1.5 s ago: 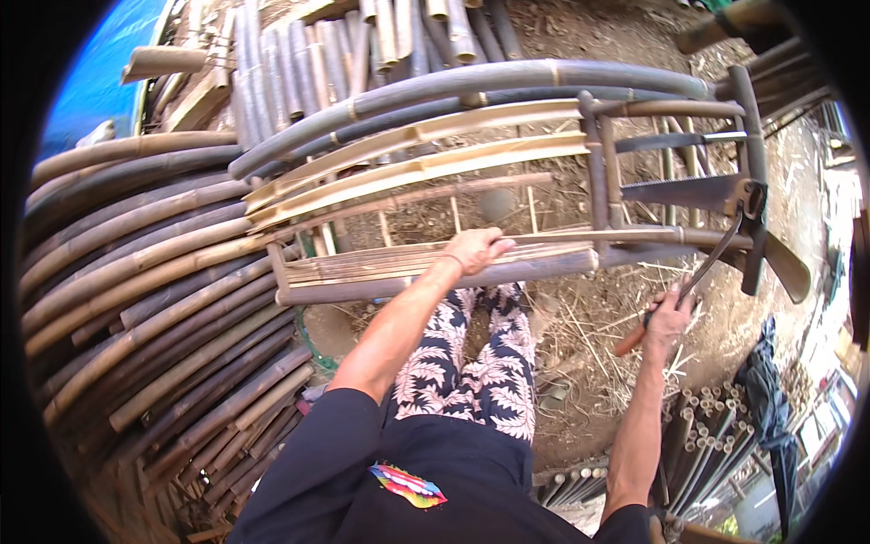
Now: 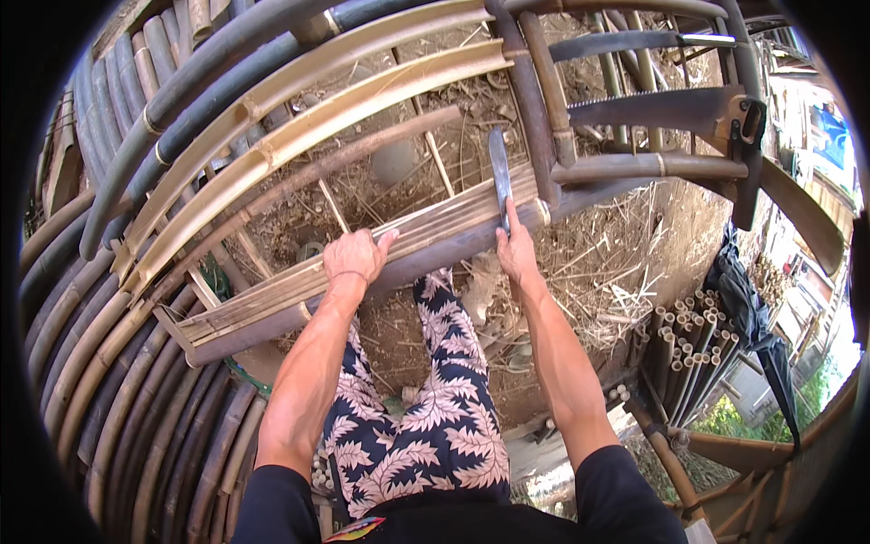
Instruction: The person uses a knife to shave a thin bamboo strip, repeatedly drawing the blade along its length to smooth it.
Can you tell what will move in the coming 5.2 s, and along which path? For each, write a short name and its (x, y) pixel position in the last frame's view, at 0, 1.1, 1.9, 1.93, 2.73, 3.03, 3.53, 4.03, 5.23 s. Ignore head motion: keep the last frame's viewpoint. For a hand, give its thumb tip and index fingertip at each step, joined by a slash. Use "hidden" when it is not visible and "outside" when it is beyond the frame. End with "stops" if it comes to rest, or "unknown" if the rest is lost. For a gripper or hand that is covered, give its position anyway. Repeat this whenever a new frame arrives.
large knife with wooden handle: (502, 188) (488, 201) (257, 295) (258, 295) (257, 292) (257, 294) (279, 304) (533, 360) outside
long bamboo strip: (299, 177) (299, 177) (299, 177) (299, 177) (299, 177) (299, 177) (299, 177) (298, 193) outside
narrow bamboo slat: (374, 234) (336, 242) (343, 234) (344, 232) (347, 237) (347, 237) (347, 237) (347, 237) hidden
left hand: (395, 232)/(367, 247) (216, 320)/(193, 313) (204, 311)/(201, 297) (204, 310)/(206, 302) (191, 290)/(196, 290) (209, 303)/(209, 296) (292, 372)/(295, 382) (272, 216)/(260, 204) unknown
right hand: (501, 231)/(514, 197) (496, 244)/(495, 211) (284, 319)/(266, 296) (286, 319)/(268, 296) (290, 319)/(270, 295) (290, 320)/(269, 295) (316, 335)/(294, 308) (517, 392)/(520, 385) outside/(552, 533)

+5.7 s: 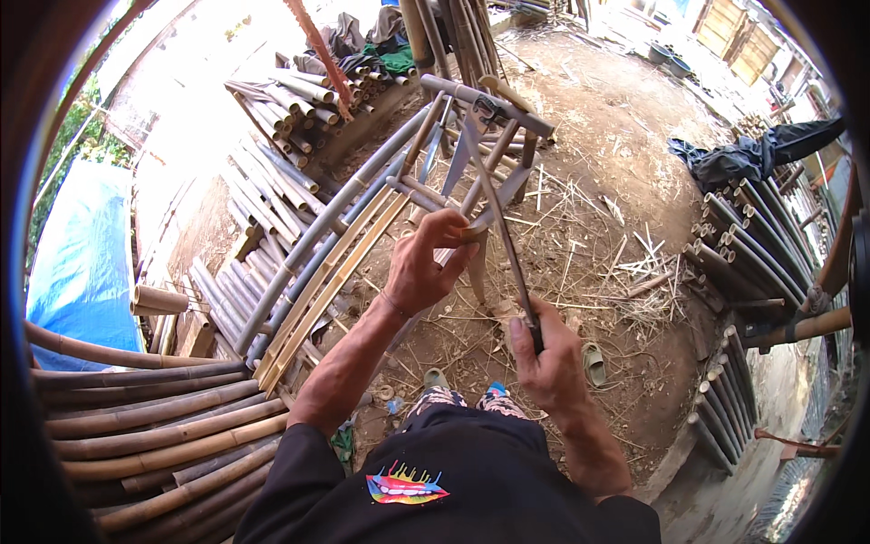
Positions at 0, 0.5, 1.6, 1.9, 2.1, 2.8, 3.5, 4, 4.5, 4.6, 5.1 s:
large knife with wooden handle: (506, 245) (526, 258) (554, 278) (519, 251) (510, 268) (501, 315) (497, 326) (491, 365) (491, 365) (489, 367) (498, 368)
long bamboo strip: (470, 248) (511, 272) (534, 248) (502, 259) (500, 262) (518, 230) (451, 271) (454, 297) (461, 319) (456, 320) (450, 341)
thin pale bamboo strip: hidden hidden hidden hidden hidden (495, 227) (425, 264) (485, 302) (529, 307) (525, 306) (523, 312)
left hand: (471, 248)/(460, 220) (519, 276)/(522, 250) (566, 193)/(558, 184) (533, 167)/(524, 170) (531, 166)/(520, 170) (532, 193)/(519, 178) (497, 296)/(494, 295) (481, 283)/(475, 281) (457, 270)/(463, 274) (450, 268)/(455, 273) (435, 290)/(421, 296)
right hand: (515, 324)/(524, 307) (540, 342)/(551, 318) (547, 307)/(557, 312) (521, 280)/(531, 280) (509, 296)/(520, 296) (496, 326)/(501, 326) (486, 354)/(489, 362) (484, 386)/(484, 394) (487, 385)/(489, 392) (484, 382)/(486, 391) (489, 389)/(495, 394)

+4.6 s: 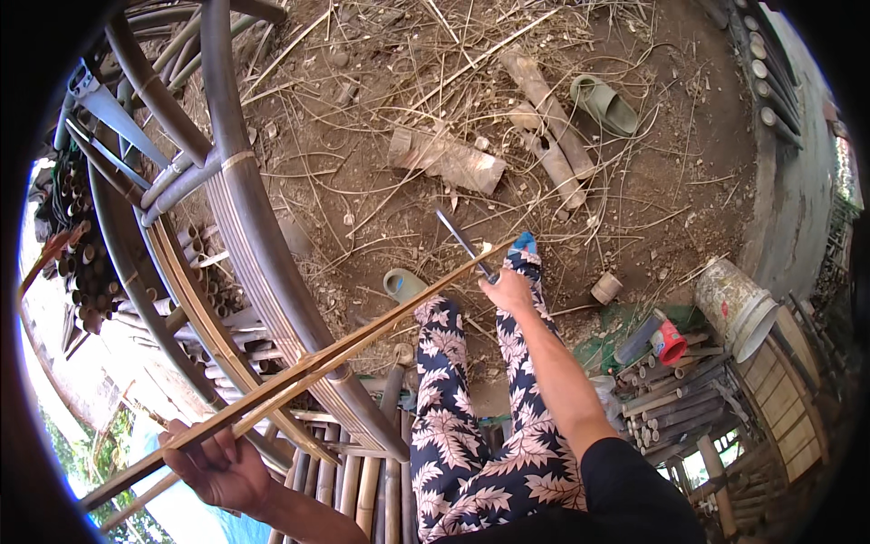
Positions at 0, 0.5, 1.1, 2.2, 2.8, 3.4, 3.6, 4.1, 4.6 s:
large knife with wooden handle: (468, 248) (479, 253) (730, 282) hidden outside outside (188, 504) (414, 273) (372, 202)
long bamboo strip: (313, 363) (329, 463) outside hidden hidden hidden hidden hidden (184, 368)
thin pale bamboo strip: (299, 389) (330, 415) (255, 423) (252, 348) (244, 330) (236, 308) stops
left hand: (163, 455)/(174, 438) outside unknown
right hand: (480, 280)/(496, 282) (494, 302)/(510, 295) (675, 304)/(675, 312) outside outside outside outside (457, 350)/(480, 345) (425, 226)/(436, 221)

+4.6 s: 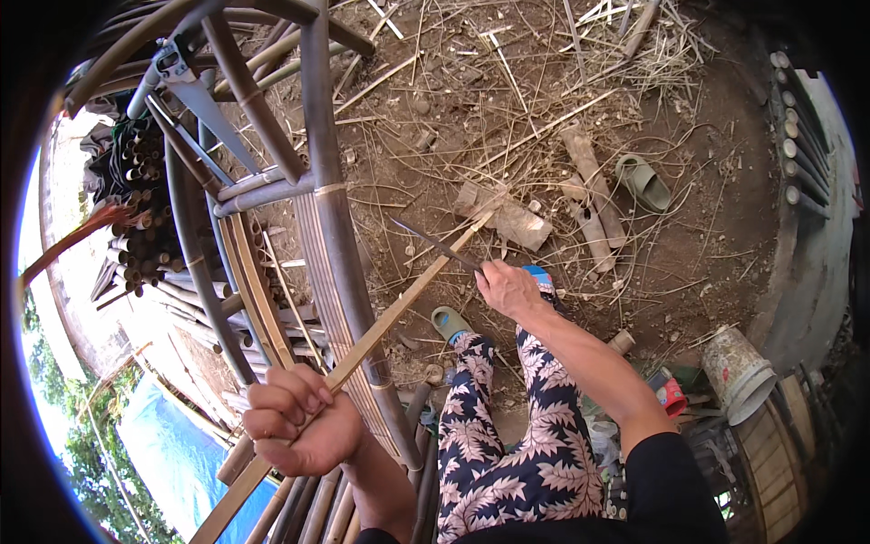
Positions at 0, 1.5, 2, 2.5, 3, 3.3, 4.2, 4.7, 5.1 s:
large knife with wooden handle: (446, 250) (614, 286) hidden hidden hidden hidden hidden hidden hidden
long bamboo strip: (356, 354) (332, 460) outside outside outside outside hidden hidden hidden
left hand: (252, 448)/(294, 434) (262, 481)/(294, 484) outside outside outside outside unknown
right hand: (484, 276)/(492, 273) (555, 295)/(542, 310) unknown

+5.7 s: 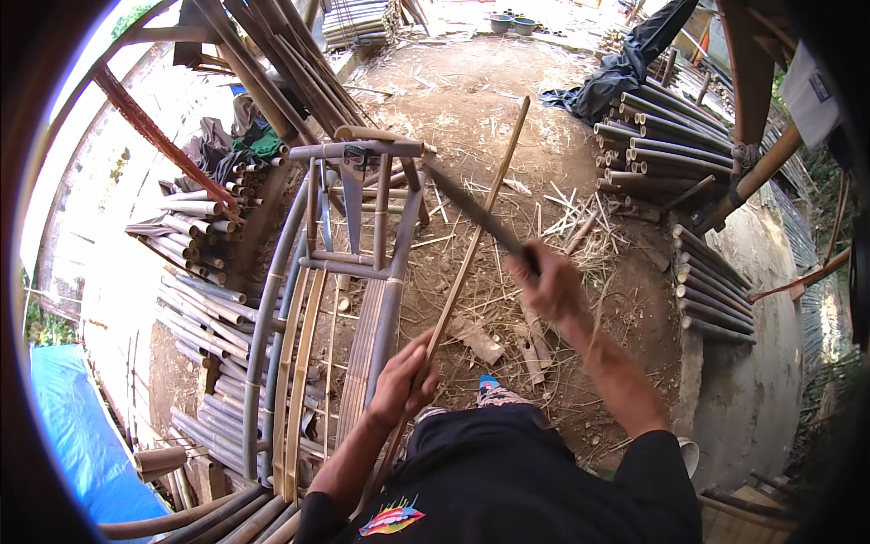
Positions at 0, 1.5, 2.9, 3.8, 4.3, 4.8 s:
large knife with wooden handle: (484, 220) (586, 180) (563, 187) (519, 239) (443, 324) (505, 231)
long bamboo strip: (459, 283) (480, 346) (490, 349) (450, 308) (469, 272) (484, 289)
left hand: (418, 351)/(439, 338) (379, 469)/(404, 456) (422, 454)/(435, 439) (463, 360)/(458, 341) (446, 343)/(455, 345) (433, 403)/(440, 398)
right hand: (511, 265)/(528, 261) (610, 201)/(616, 219) (588, 215)/(593, 229) (494, 253)/(496, 265) (466, 335)/(489, 317) (521, 259)/(541, 270)

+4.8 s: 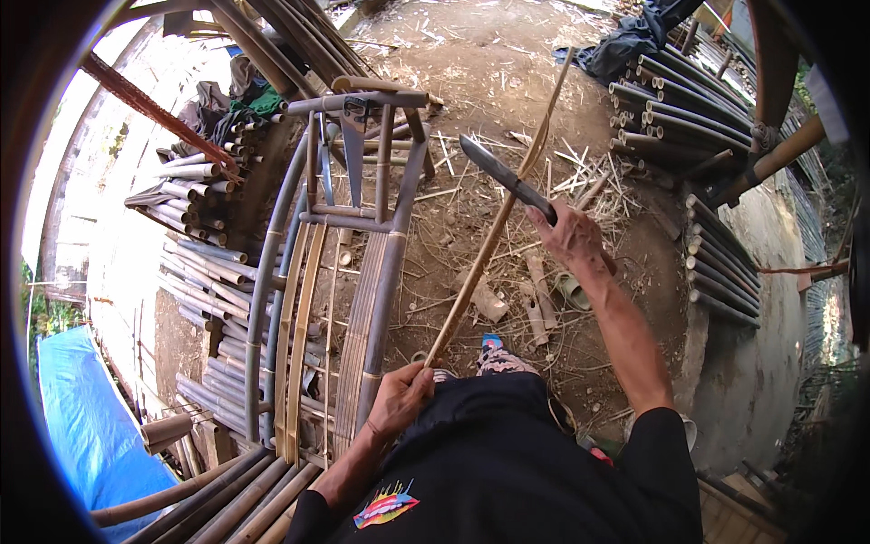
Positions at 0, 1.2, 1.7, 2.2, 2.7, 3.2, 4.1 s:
large knife with wooden handle: (514, 184) (518, 184) (525, 179) (491, 196) (446, 258) (535, 173) (546, 186)
long bamboo strip: (489, 245) (497, 248) (473, 236) (479, 244) (470, 236) (498, 254) (508, 258)
left hand: (430, 365)/(438, 360) (422, 374)/(439, 370) (422, 343)/(434, 338) (435, 333)/(446, 321) (440, 321)/(445, 318) (439, 362)/(445, 351) (426, 383)/(443, 384)
right hand: (530, 215)/(552, 228) (536, 220)/(555, 229) (546, 219)/(557, 233) (507, 243)/(527, 251) (482, 288)/(505, 283) (543, 217)/(556, 236) (532, 209)/(528, 228)

